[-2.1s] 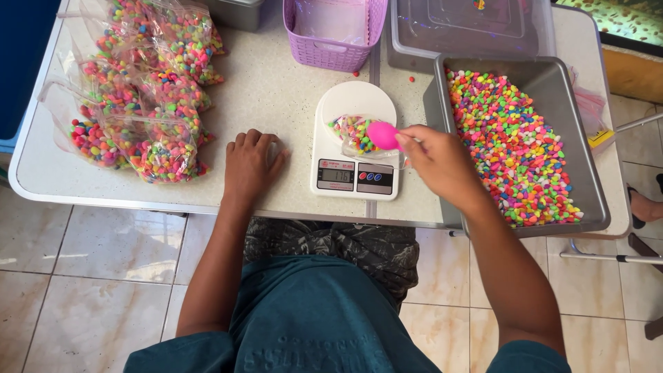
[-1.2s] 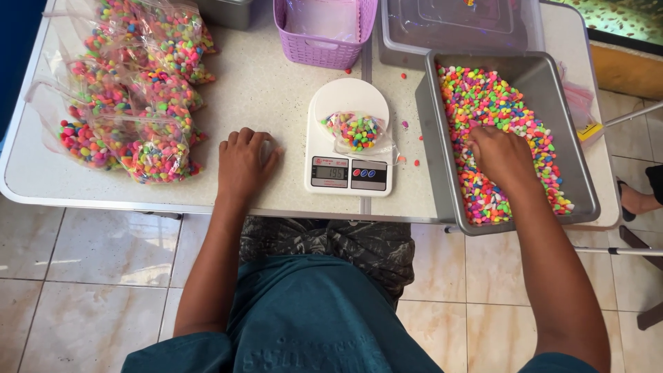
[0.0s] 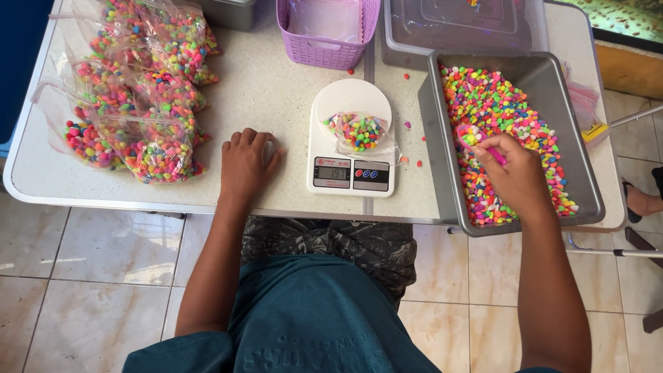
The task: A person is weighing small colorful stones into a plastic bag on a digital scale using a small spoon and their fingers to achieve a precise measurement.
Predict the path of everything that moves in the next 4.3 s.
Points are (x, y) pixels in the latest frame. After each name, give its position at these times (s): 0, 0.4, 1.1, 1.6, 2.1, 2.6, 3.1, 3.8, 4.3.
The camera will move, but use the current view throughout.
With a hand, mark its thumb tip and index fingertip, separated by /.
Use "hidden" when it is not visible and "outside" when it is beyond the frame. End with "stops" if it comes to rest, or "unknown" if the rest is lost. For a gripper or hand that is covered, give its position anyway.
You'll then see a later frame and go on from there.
small pink plastic spoon: (480, 143) (412, 152) (394, 140) (491, 175) (485, 159) (478, 145) (472, 129) (451, 158) (357, 135)
right hand: (476, 151)/(478, 153) (412, 161)/(413, 157) (413, 142)/(400, 142) (504, 177)/(499, 186) (461, 156)/(457, 158) (457, 135)/(454, 133) (458, 123)/(458, 123) (442, 168)/(443, 165) (370, 139)/(369, 141)

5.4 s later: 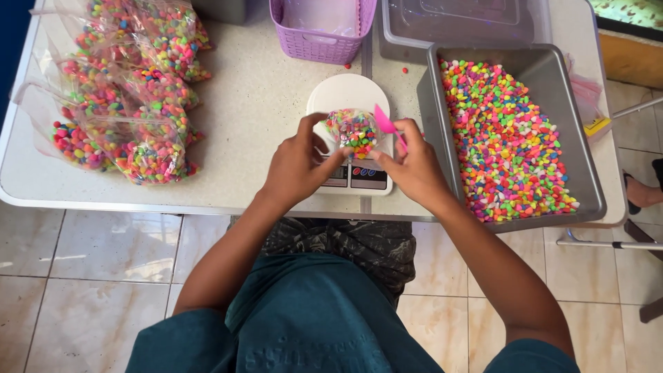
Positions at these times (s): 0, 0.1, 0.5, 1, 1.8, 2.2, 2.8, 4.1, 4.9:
small pink plastic spoon: (387, 124) (382, 123) (400, 53) (386, 85) (424, 80) (506, 118) (462, 125) (480, 142) (366, 105)
small clear plastic bag of colorful stones: (353, 133) (352, 132) (358, 103) (359, 108) (360, 112) (353, 109) stops
left hand: (343, 155)/(325, 120) (338, 149)/(332, 109) (332, 86)/(348, 57) (349, 115)/(344, 85) (337, 120)/(350, 114) (289, 129)/(290, 125) (280, 147)/(280, 140) stops
right hand: (376, 157)/(391, 131) (384, 152)/(387, 128) (401, 93)/(395, 66) (390, 115)/(386, 91) (425, 88)/(427, 88) (513, 123)/(516, 106) (472, 131)/(460, 115) (474, 160)/(482, 120) (382, 113)/(370, 102)

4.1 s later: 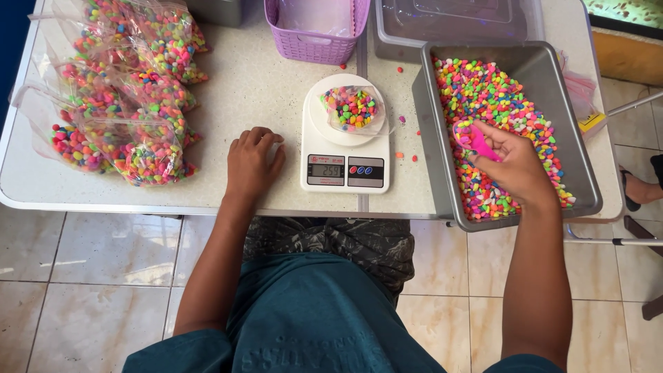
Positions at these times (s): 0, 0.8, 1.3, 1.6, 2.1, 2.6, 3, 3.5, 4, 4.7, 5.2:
small pink plastic spoon: (477, 141) (362, 106) (491, 83) (505, 104) (479, 122) (475, 130) (472, 137) (468, 146) (469, 133) (462, 119) (366, 119)
right hand: (470, 159)/(477, 119) (378, 113)/(366, 102) (493, 99)/(490, 94) (508, 107)/(524, 99) (485, 125)/(476, 116) (473, 138)/(462, 138) (472, 139)/(466, 148) (467, 133)/(458, 141) (476, 130)/(468, 116) (461, 135)/(463, 100) (383, 129)/(370, 114)

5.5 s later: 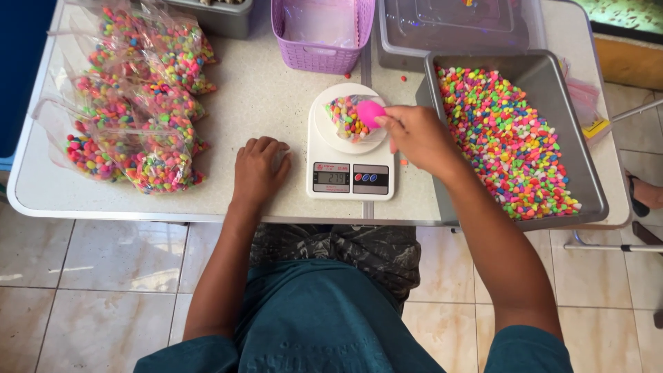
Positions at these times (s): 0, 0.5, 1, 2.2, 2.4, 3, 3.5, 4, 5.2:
small pink plastic spoon: (372, 114) (480, 116) (547, 135) hidden hidden (491, 169) (491, 158) (483, 144) (372, 113)
right hand: (383, 120)/(377, 118) (479, 117)/(485, 123) (556, 143)/(554, 130) (479, 165)/(479, 165) (480, 161)/(473, 159) (492, 156)/(487, 149) (500, 147)/(495, 134) (482, 158)/(492, 129) (391, 120)/(374, 111)

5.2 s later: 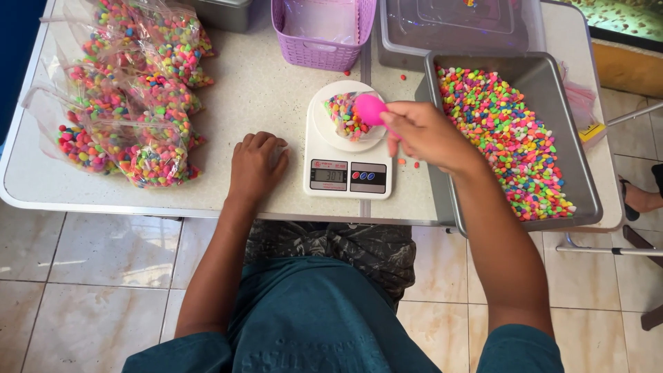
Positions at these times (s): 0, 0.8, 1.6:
small pink plastic spoon: (372, 111) (479, 121) (473, 138)
right hand: (391, 118)/(374, 110) (478, 130)/(490, 110) (482, 145)/(465, 135)

